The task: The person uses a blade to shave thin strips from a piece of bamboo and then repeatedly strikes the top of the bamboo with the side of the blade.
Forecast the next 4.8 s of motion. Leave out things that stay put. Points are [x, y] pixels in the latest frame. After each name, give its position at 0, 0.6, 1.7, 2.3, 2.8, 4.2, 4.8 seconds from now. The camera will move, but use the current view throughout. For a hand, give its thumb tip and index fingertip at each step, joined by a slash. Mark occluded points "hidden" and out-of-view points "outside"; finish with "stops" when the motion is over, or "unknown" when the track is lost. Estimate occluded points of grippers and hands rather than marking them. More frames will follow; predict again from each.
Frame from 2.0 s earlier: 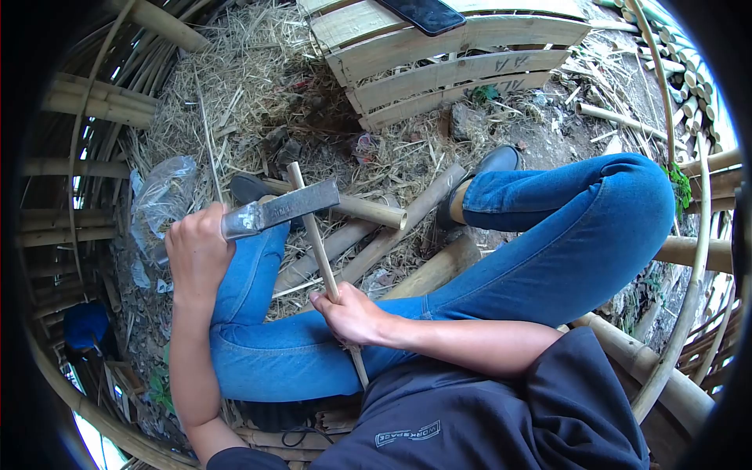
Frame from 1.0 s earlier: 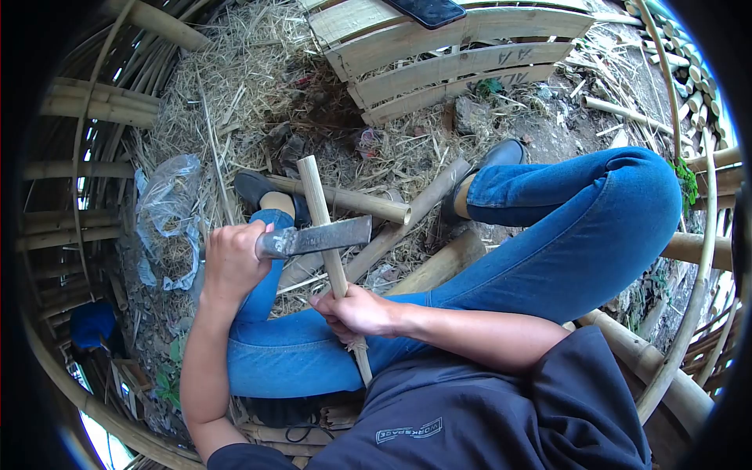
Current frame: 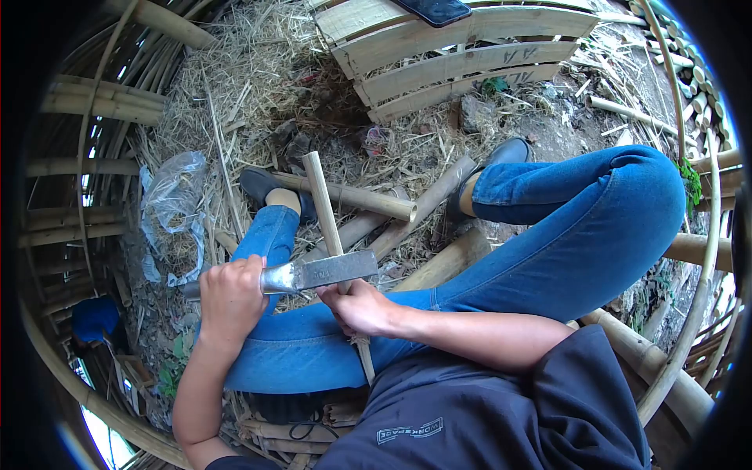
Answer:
square-tipped metal knife: [288, 277] [261, 197] [294, 243] [278, 229] [283, 229] [286, 207] [282, 236]
left hand: [257, 268]/[253, 275] [225, 201]/[222, 193] [274, 222]/[261, 233] [259, 206]/[239, 228] [261, 214]/[249, 227] [263, 190]/[256, 199] [262, 210]/[246, 225]
right hand: [320, 286]/[328, 307] [317, 282]/[341, 307] [316, 294]/[341, 309] [313, 286]/[344, 301] [314, 296]/[342, 311] [316, 289]/[350, 302] [316, 288]/[350, 302]

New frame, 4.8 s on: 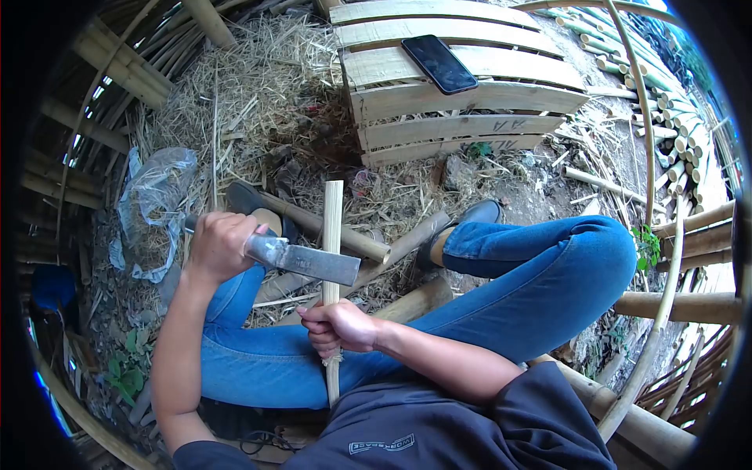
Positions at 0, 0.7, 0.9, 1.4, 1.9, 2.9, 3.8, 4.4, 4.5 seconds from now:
square-tipped metal knife: [278, 254] [278, 211] [258, 183] [291, 247] [292, 274] [282, 265] [262, 219] [281, 264] [284, 264]
left hand: [265, 226]/[247, 236] [255, 201]/[250, 202] [237, 189]/[229, 189] [275, 259]/[257, 253] [279, 259]/[260, 267] [265, 254]/[250, 259] [234, 210]/[229, 213] [262, 251]/[252, 253] [261, 252]/[254, 254]
right hand: [298, 307]/[329, 325] [293, 321]/[321, 335] [289, 325]/[319, 338] [295, 308]/[321, 329] [298, 304]/[316, 326] [300, 302]/[313, 328] [299, 306]/[317, 335] [300, 303]/[312, 329] [301, 305]/[312, 330]

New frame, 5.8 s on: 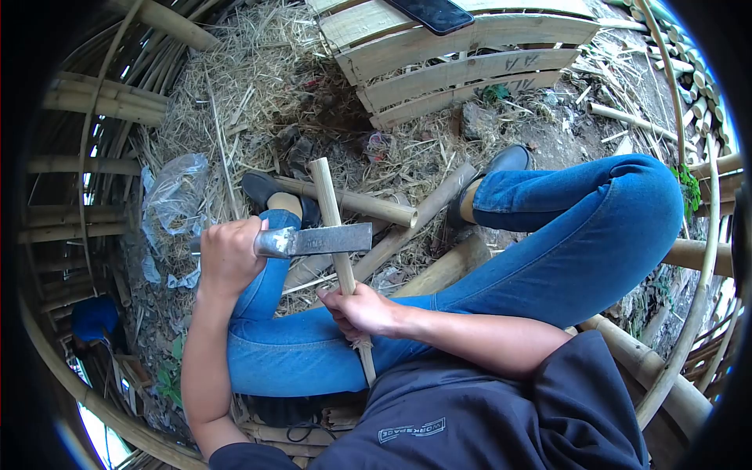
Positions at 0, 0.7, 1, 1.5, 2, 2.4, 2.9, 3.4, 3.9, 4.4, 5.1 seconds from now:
square-tipped metal knife: [287, 242] [196, 172] [284, 237] [260, 175] [296, 255] [271, 216] [289, 255] [301, 258] [259, 217] [305, 235] [286, 216]
left hand: [266, 225]/[253, 239] [202, 181]/[194, 204] [265, 226]/[248, 241] [234, 187]/[230, 187] [276, 242]/[260, 250] [242, 215]/[239, 217] [279, 242]/[258, 255] [282, 229]/[265, 242] [248, 215]/[238, 218] [291, 213]/[276, 228] [266, 197]/[252, 214]
right hand: [318, 290]/[338, 311] [316, 292]/[343, 311] [314, 295]/[343, 313] [313, 304]/[342, 318] [313, 294]/[345, 310] [312, 298]/[343, 313] [314, 296]/[345, 310] [314, 305]/[348, 316] [313, 305]/[350, 309] [317, 290]/[352, 311] [314, 291]/[351, 311]

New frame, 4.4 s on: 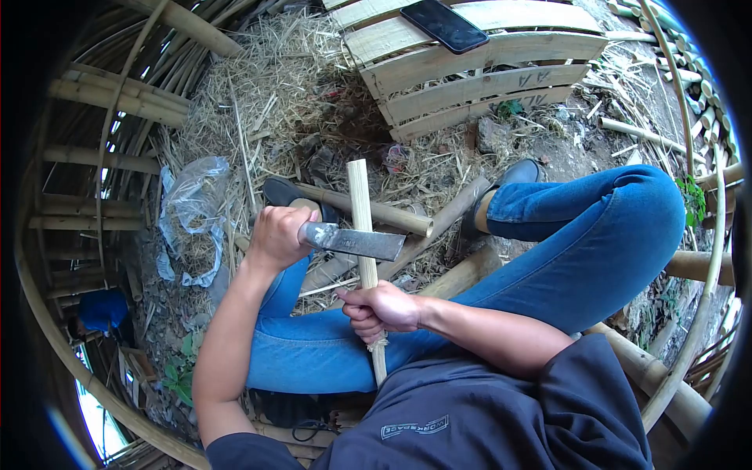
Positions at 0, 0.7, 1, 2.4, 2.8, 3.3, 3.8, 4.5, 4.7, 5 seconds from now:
square-tipped metal knife: [328, 236] [311, 218] [335, 242] [330, 226] [291, 189] [328, 240] [279, 180] [326, 242] [333, 242] [334, 236]
left hand: [316, 215]/[301, 228] [294, 199]/[280, 213] [320, 218]/[306, 229] [309, 198]/[298, 208] [272, 178]/[262, 192] [314, 210]/[299, 221] [262, 191]/[254, 191] [304, 232]/[290, 235] [315, 221]/[301, 231] [317, 208]/[303, 219]

